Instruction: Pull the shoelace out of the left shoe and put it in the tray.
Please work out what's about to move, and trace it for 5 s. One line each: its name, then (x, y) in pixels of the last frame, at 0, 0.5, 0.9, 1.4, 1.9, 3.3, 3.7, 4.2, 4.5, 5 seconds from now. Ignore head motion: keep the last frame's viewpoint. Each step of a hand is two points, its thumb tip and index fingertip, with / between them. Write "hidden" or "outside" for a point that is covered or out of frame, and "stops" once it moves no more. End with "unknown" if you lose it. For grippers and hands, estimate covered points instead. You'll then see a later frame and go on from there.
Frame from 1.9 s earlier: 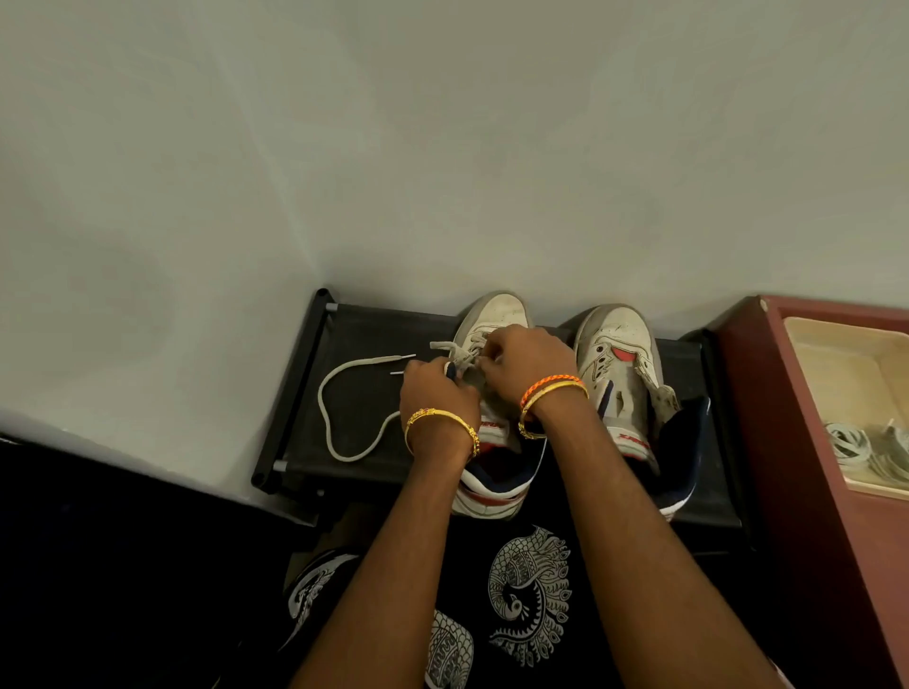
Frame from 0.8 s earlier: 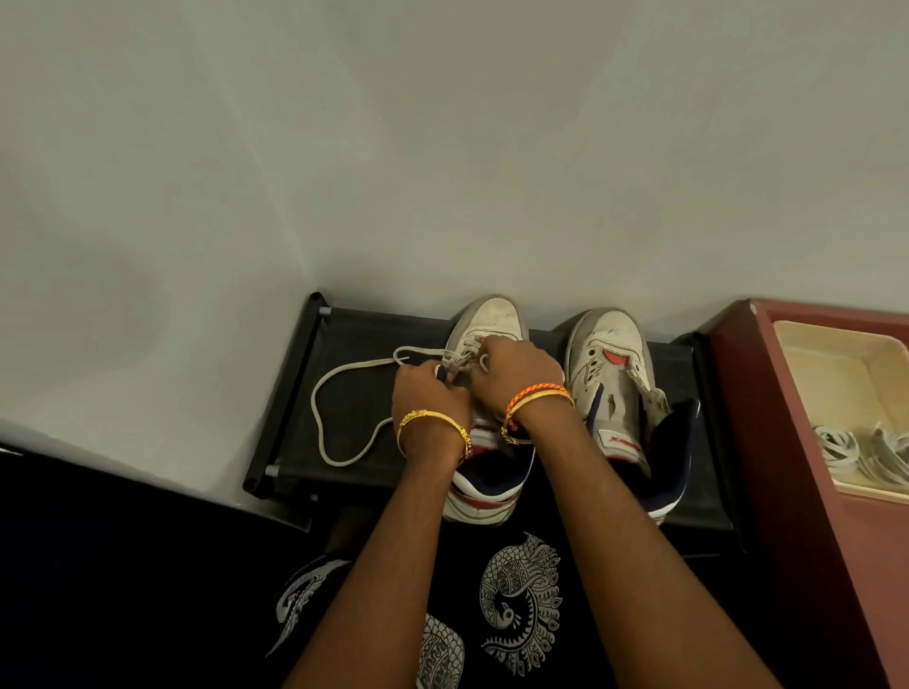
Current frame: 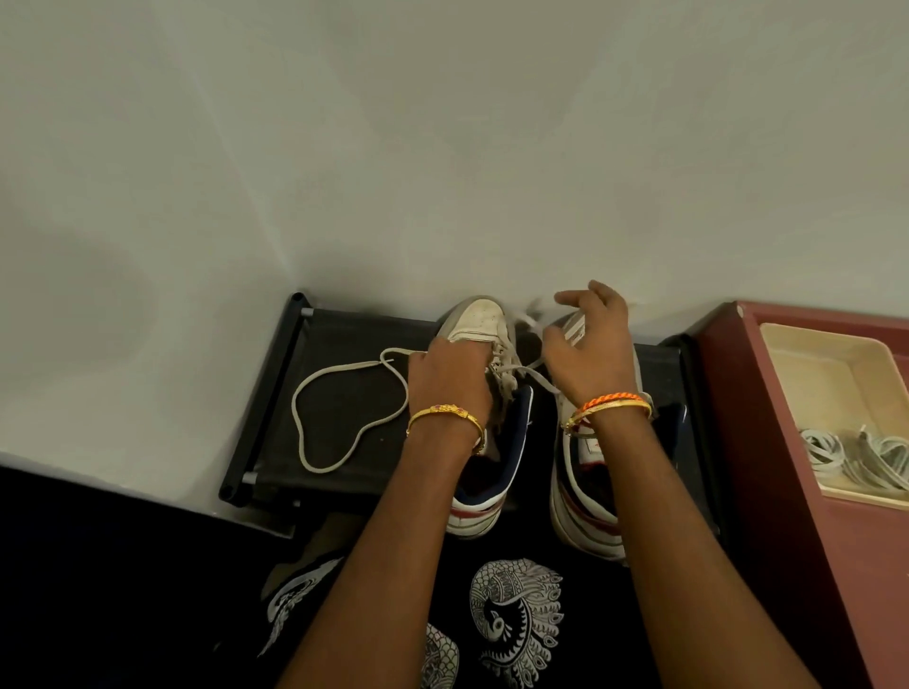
white shoelace: (511, 365) (409, 353) (410, 353) (447, 336) (403, 353) (421, 341) (396, 355) (392, 353) (406, 341) (395, 362)
left hand: (480, 357)/(489, 335) (482, 376)/(476, 340) (489, 358)/(476, 336) (437, 331)/(428, 307) (492, 349)/(485, 321) (368, 278)/(371, 272) (503, 367)/(497, 344) (484, 340)/(477, 343) (346, 308)/(363, 307) (494, 351)/(488, 336)
right hand: (543, 323)/(554, 292) (497, 366)/(512, 369) (516, 373)/(516, 385) (524, 376)/(522, 387) stops

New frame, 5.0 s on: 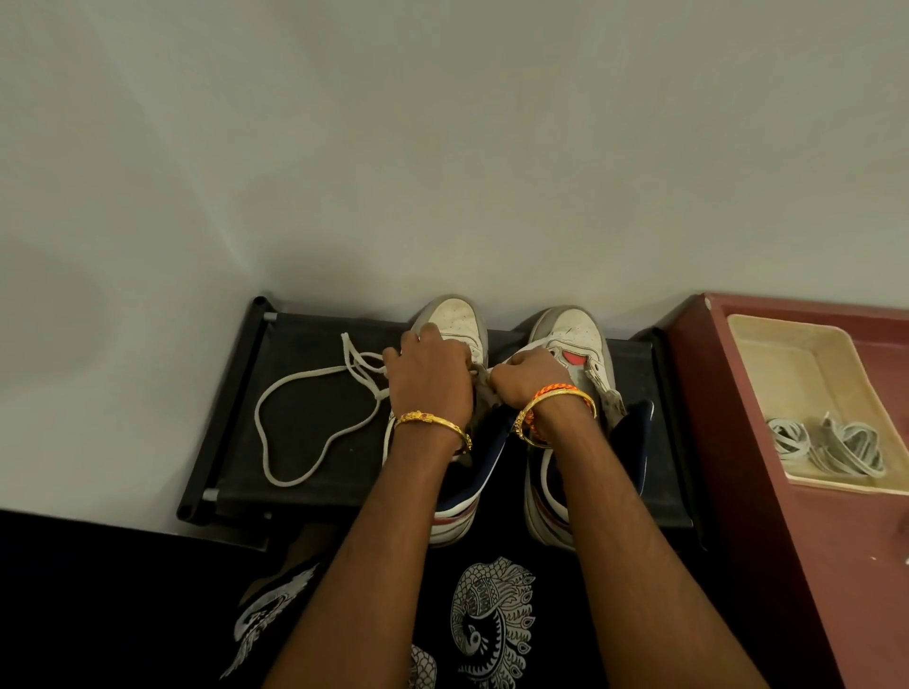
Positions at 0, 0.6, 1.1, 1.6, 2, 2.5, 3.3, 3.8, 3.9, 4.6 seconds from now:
white shoelace: (364, 368) (370, 363) (364, 365) (410, 357) (360, 364) (404, 362) (404, 366) (439, 355) (414, 361) (445, 346)
left hand: (465, 353)/(459, 338) (338, 309)/(303, 309) (421, 379)/(427, 380) (390, 370)/(401, 362) (411, 393)/(415, 361) (400, 388)/(409, 359) (405, 395)/(411, 386) (399, 393)/(401, 377) (405, 394)/(409, 387) (398, 386)/(397, 376)
right hand: (495, 370)/(494, 382) (489, 367)/(493, 373) (445, 364)/(450, 350) (515, 340)/(513, 341) (435, 364)/(442, 358) (468, 326)/(461, 329) (442, 365)/(440, 372) (500, 299)/(502, 315) (460, 321)/(466, 324) (488, 305)/(507, 329)

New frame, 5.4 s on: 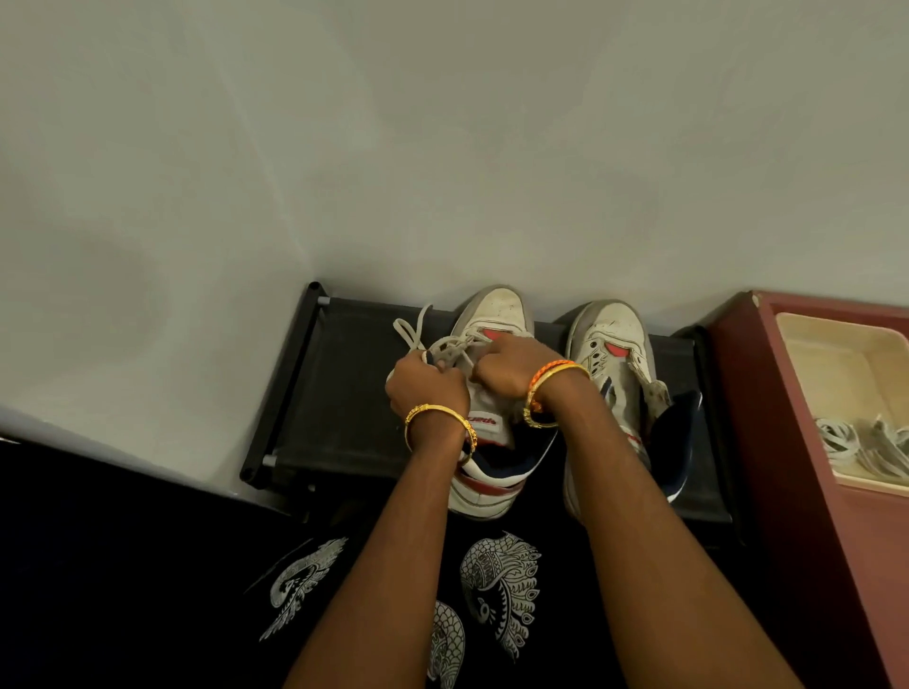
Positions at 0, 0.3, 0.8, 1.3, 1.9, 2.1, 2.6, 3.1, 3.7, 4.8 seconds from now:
white shoelace: (452, 345) (500, 343) (518, 346) (504, 342) (412, 343) (413, 338) (499, 339) (413, 343) (456, 331) (403, 349)
left hand: (436, 364)/(437, 361) (450, 361)/(441, 345) (495, 345)/(502, 327) (487, 337)/(493, 321) (496, 347)/(491, 330) (495, 331)/(491, 325) (496, 339)/(496, 321) (508, 340)/(501, 322) (421, 263)/(420, 261) (507, 326)/(501, 322)
right hand: (478, 369)/(476, 382) (554, 277)/(550, 294) (532, 351)/(532, 345) (510, 357)/(523, 340) (513, 354)/(520, 363) (531, 357)/(531, 367) (538, 368)/(536, 369) (530, 371)/(530, 368) stops

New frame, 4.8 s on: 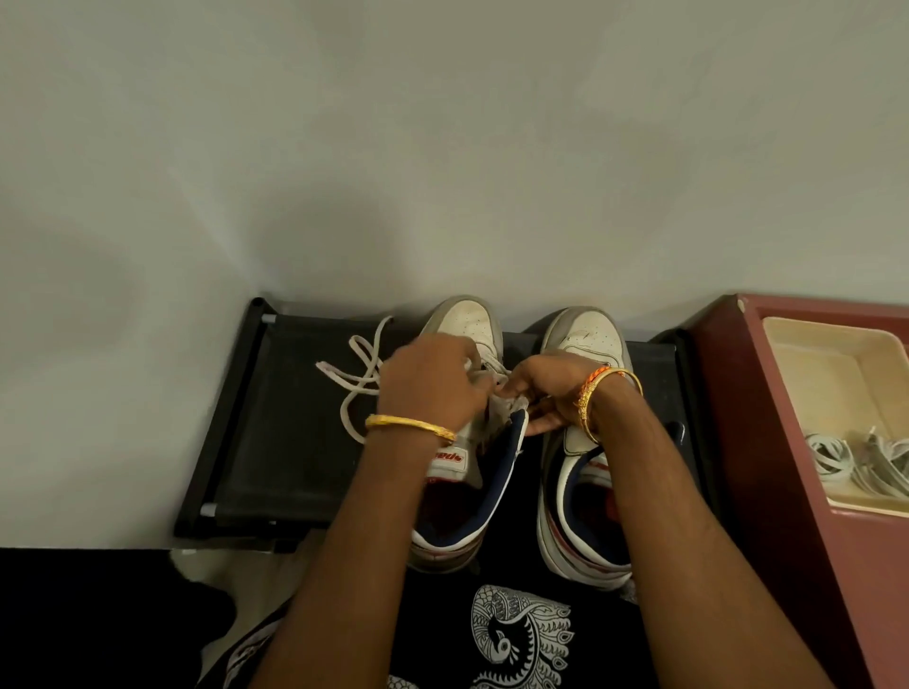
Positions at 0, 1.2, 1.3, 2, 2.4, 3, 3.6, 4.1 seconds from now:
white shoelace: (364, 381) (375, 377) (374, 377) (371, 368) (380, 359) (410, 357) (435, 352) (408, 355)
left hand: (477, 350)/(472, 345) (482, 360)/(479, 350) (477, 355)/(476, 343) (442, 383)/(431, 357) (415, 375)/(410, 368) (413, 378)/(410, 382) (404, 376)/(395, 376) (406, 380)/(402, 381)
right hand: (501, 398)/(502, 396) (503, 395)/(503, 394) (502, 396)/(504, 394) (455, 361)/(453, 343) (449, 360)/(450, 359) (464, 347)/(462, 339) (555, 311)/(553, 317) (443, 341)/(444, 341)

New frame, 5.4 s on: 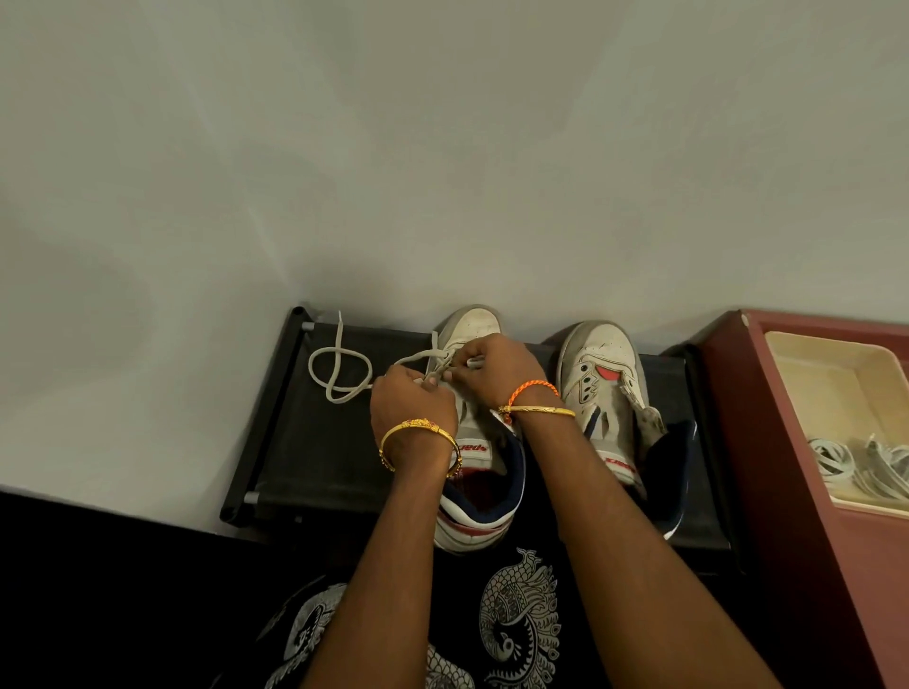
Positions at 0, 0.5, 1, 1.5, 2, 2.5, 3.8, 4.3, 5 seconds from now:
white shoelace: (432, 357) (477, 347) (434, 360) (473, 355) (515, 368) (488, 358) (461, 348) (420, 355) (461, 324)
left hand: (429, 378)/(421, 378) (421, 376)/(410, 376) (427, 378)/(417, 375) (419, 375)/(411, 377) (433, 374)/(417, 364) (469, 349)/(468, 330) (424, 340)/(427, 335) (487, 357)/(482, 359) (426, 300)/(423, 298)
right hand: (447, 369)/(452, 369) (585, 304)/(568, 301) (448, 368)/(455, 363) (544, 330)/(528, 332) (583, 305)/(589, 309) (492, 375)/(499, 370) (514, 367)/(504, 366) stops

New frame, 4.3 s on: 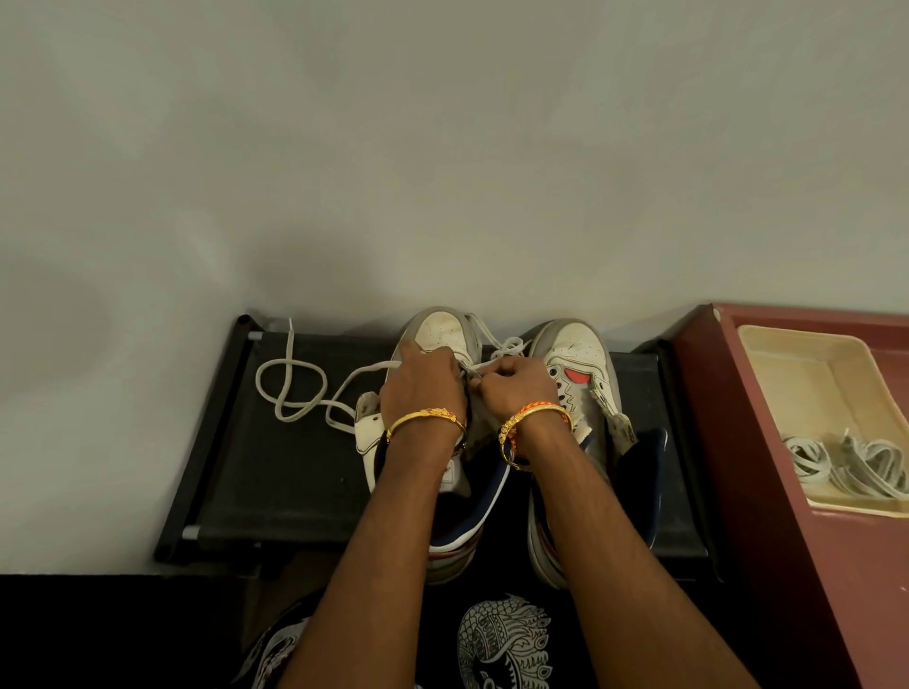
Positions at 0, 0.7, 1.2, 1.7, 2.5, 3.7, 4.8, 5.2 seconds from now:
white shoelace: (381, 367) (421, 334) (361, 375) (333, 404) (416, 368) (404, 346) (413, 334) (350, 330)
left hand: (453, 366)/(448, 367) (381, 310)/(377, 307) (463, 369)/(453, 356) (439, 362)/(427, 356) (404, 331)/(398, 322) (320, 301)/(322, 295) (391, 322)/(393, 318) (329, 289)/(336, 288)

